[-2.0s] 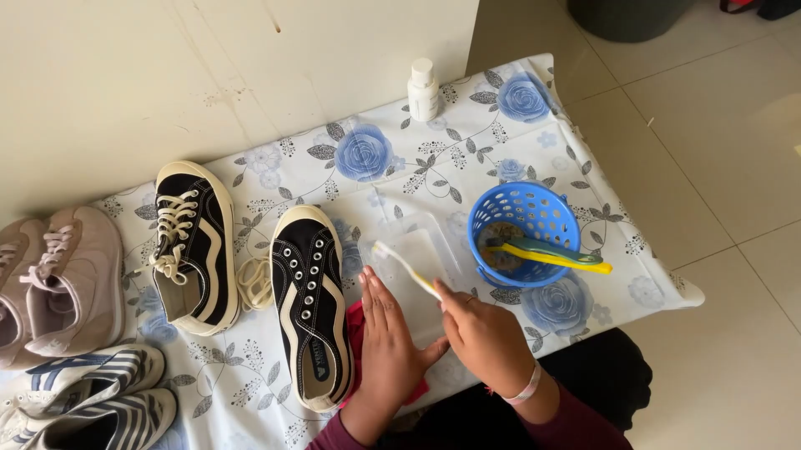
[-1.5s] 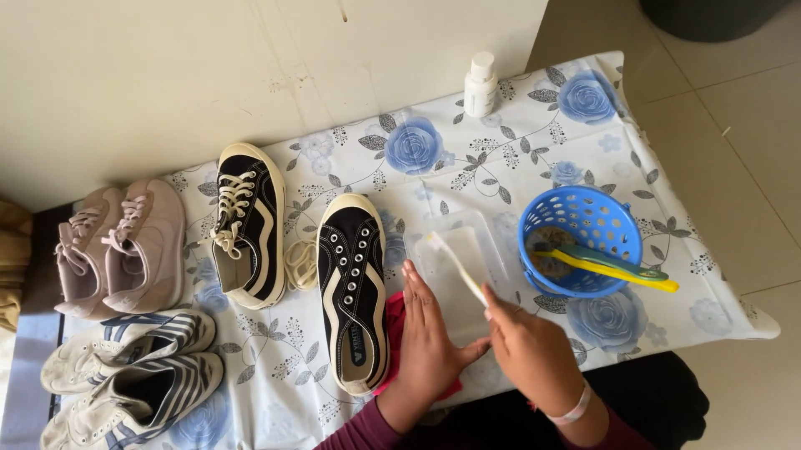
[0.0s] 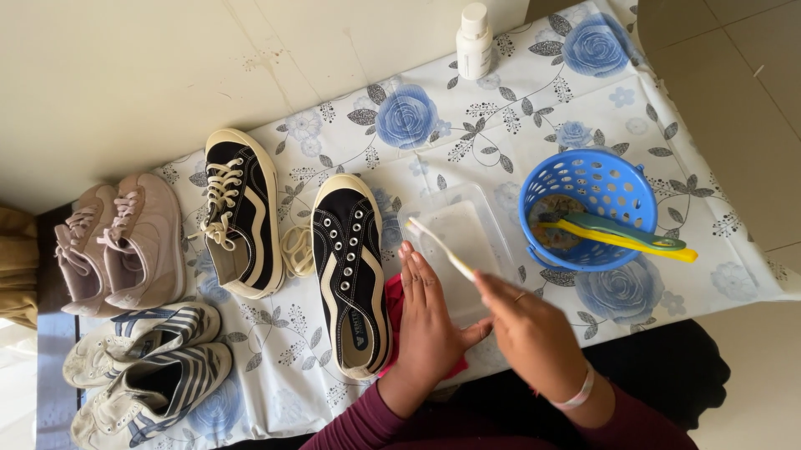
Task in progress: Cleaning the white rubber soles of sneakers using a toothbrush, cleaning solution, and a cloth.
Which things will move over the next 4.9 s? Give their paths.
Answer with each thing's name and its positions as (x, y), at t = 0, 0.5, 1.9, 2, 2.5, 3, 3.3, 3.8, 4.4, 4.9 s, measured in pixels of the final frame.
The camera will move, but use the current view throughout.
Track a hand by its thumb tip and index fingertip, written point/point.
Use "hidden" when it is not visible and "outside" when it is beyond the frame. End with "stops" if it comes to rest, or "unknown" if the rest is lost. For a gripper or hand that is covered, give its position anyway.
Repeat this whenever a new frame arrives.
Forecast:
white and yellow toothbrush: (461, 265) (475, 253) (469, 253) (453, 272) (456, 273) (443, 261) (431, 266) (423, 273) (419, 282) (405, 305)
black sneaker without laces: (352, 278) (352, 278) (352, 278) (352, 278) (352, 278) (342, 277) (337, 275) (335, 277) (335, 277) (339, 295)
left hand: (498, 315)/(419, 257) (499, 316)/(419, 256) (497, 314)/(420, 256) (490, 307)/(418, 255) (491, 313)/(420, 255) (438, 324)/(389, 270) (389, 314)/(347, 269) (364, 325)/(325, 270) (356, 314)/(303, 262) (359, 330)/(317, 286)
right hand: (493, 306)/(477, 274) (507, 296)/(492, 263) (498, 302)/(477, 276) (480, 325)/(453, 301) (486, 320)/(462, 295) (500, 312)/(481, 269) (485, 317)/(467, 277) (476, 322)/(456, 289) (474, 331)/(454, 296) (458, 342)/(429, 301)

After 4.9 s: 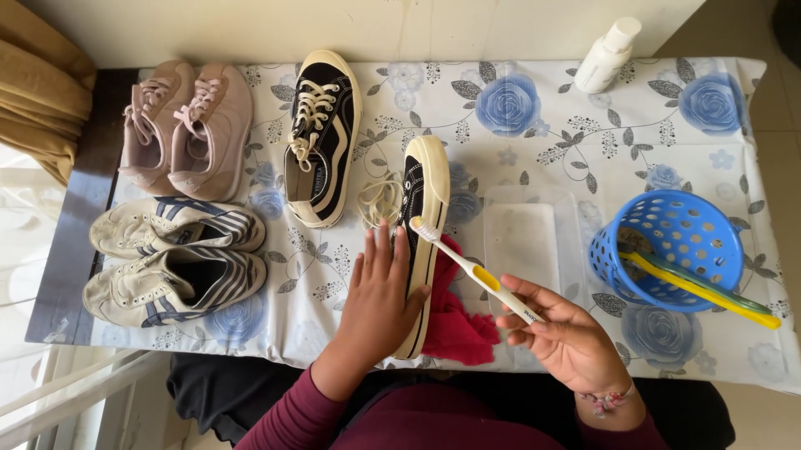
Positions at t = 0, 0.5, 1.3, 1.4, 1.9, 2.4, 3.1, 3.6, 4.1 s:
white and yellow toothbrush: (483, 276) (495, 259) (491, 234) (484, 234) (456, 228) (474, 213) (460, 225) (467, 205) (461, 205)
black sneaker without laces: (417, 246) (410, 240) (385, 232) (382, 232) (363, 227) (362, 235) stops
left hand: (426, 285)/(401, 230) (458, 307)/(426, 240) (446, 298)/(418, 239) (445, 300)/(418, 240) (441, 308)/(410, 244) (447, 308)/(417, 246) stops
right hand: (532, 325)/(506, 280) (519, 320)/(506, 300) (493, 265)/(491, 235) (493, 265)/(482, 232) (472, 249)/(461, 222) (495, 230)/(480, 211) (478, 239)/(469, 225) (511, 224)/(465, 206) (501, 223)/(455, 204)

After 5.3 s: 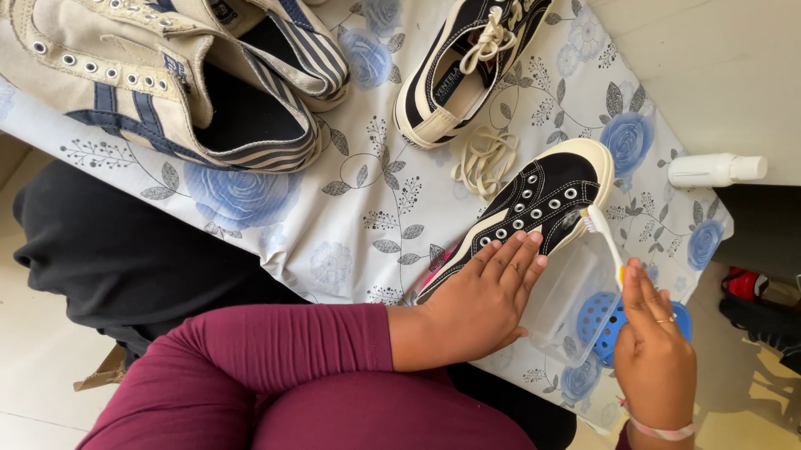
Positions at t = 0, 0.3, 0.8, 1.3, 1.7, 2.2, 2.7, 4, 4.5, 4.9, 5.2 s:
left hand: (528, 329)/(544, 259) (527, 329)/(544, 259) (528, 330)/(544, 260) (526, 330)/(545, 263) (531, 338)/(545, 262) (531, 341)/(530, 248) stops
right hand: (640, 314)/(630, 268) (635, 313)/(628, 269) (648, 309)/(634, 268) (664, 332)/(638, 276) (683, 332)/(642, 266) (671, 343)/(624, 284) (679, 330)/(635, 276) (695, 366)/(631, 283) (700, 343)/(643, 268) (686, 349)/(631, 274) (692, 366)/(635, 281)

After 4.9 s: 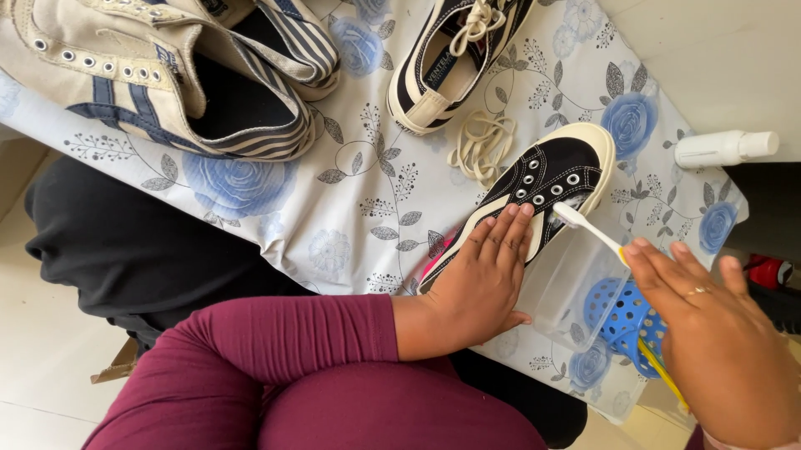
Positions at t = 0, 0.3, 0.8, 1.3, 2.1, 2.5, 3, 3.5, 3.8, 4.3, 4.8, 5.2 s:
white and yellow toothbrush: (621, 252) (626, 259) (613, 245) (614, 260) (618, 275) (613, 281) (606, 279) (591, 291) (583, 286) (594, 278) (597, 286) (604, 276)
black sneaker without laces: (522, 214) (523, 214) (523, 214) (523, 213) (523, 216) (527, 216) (535, 218) (537, 220) (541, 219) (547, 233) stops
right hand: (693, 325)/(632, 250) (699, 343)/(637, 257) (689, 307)/(625, 248) (693, 324)/(626, 263) (686, 339)/(629, 278) (678, 336)/(623, 284) (650, 321)/(617, 283) (626, 326)/(598, 292) (618, 323)/(592, 291) (624, 327)/(613, 283) (619, 321)/(611, 287) (628, 316)/(617, 279)

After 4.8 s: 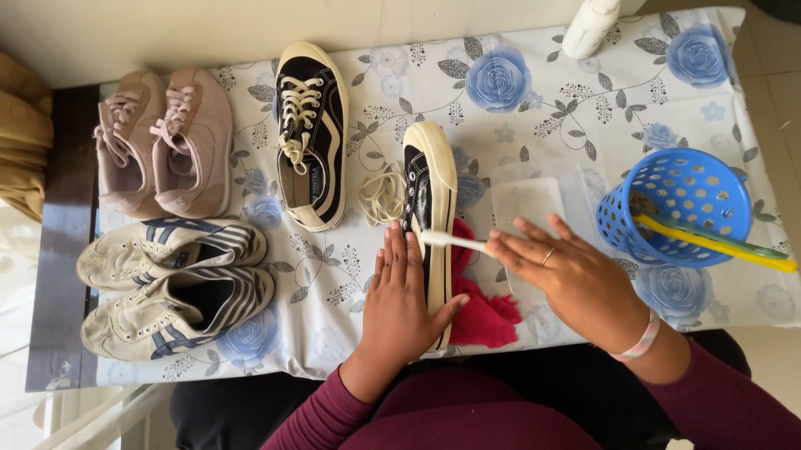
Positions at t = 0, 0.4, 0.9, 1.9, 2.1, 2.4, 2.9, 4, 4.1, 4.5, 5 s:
white and yellow toothbrush: (487, 247) (483, 237) (479, 232) (486, 191) (482, 210) (491, 196) (492, 206) (490, 187) (487, 183) (483, 193) (493, 187)
black sneaker without laces: (427, 238) (426, 235) (427, 236) (428, 231) (429, 231) (429, 229) (425, 226) (417, 229) (416, 228) (413, 227) (419, 228)
left hand: (467, 298)/(409, 233) (465, 298)/(409, 235) (467, 298)/(410, 233) (466, 294)/(412, 232) (468, 295)/(414, 231) (469, 293)/(414, 230) (469, 293)/(415, 228) (473, 297)/(414, 232) (473, 296)/(416, 231) (476, 296)/(420, 232) (481, 298)/(426, 233)
right hand: (542, 258)/(490, 243) (540, 249)/(488, 233) (537, 245)/(486, 227) (539, 204)/(488, 185) (550, 219)/(487, 203) (562, 206)/(495, 188) (574, 221)/(496, 200) (567, 206)/(490, 185) (564, 206)/(487, 181) (560, 210)/(480, 191) (574, 196)/(492, 184)

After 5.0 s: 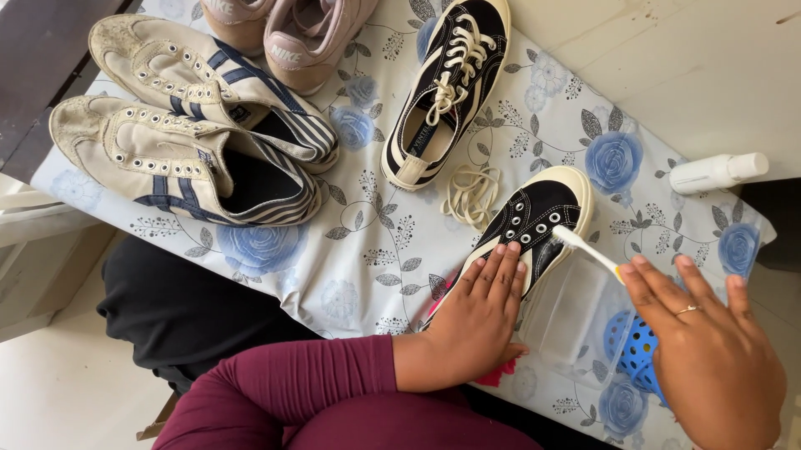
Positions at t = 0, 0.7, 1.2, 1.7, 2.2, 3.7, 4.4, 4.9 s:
white and yellow toothbrush: (617, 270) (600, 283) (601, 294) (624, 306) (612, 329) (593, 331) stops
black sneaker without laces: (512, 254) (515, 256) (516, 255) (523, 259) (529, 266) (532, 264) (524, 255) (521, 254)
red cloth: (494, 371) (494, 371) (494, 371) (494, 371) (494, 371) (494, 371) (524, 351) (550, 349)
left hand: (527, 348)/(524, 266) (530, 350)/(529, 267) (529, 352)/(531, 265) (530, 357)/(552, 280) (526, 365)/(564, 291) (513, 367)/(561, 312) (500, 375)/(546, 303) (487, 368)/(541, 302)
right hand: (695, 330)/(630, 271) (662, 336)/(611, 283) (675, 352)/(609, 293) (657, 362)/(634, 301) (628, 377)/(630, 337) (539, 373)/(533, 375) (563, 372)/(568, 378) (607, 380)/(598, 387)

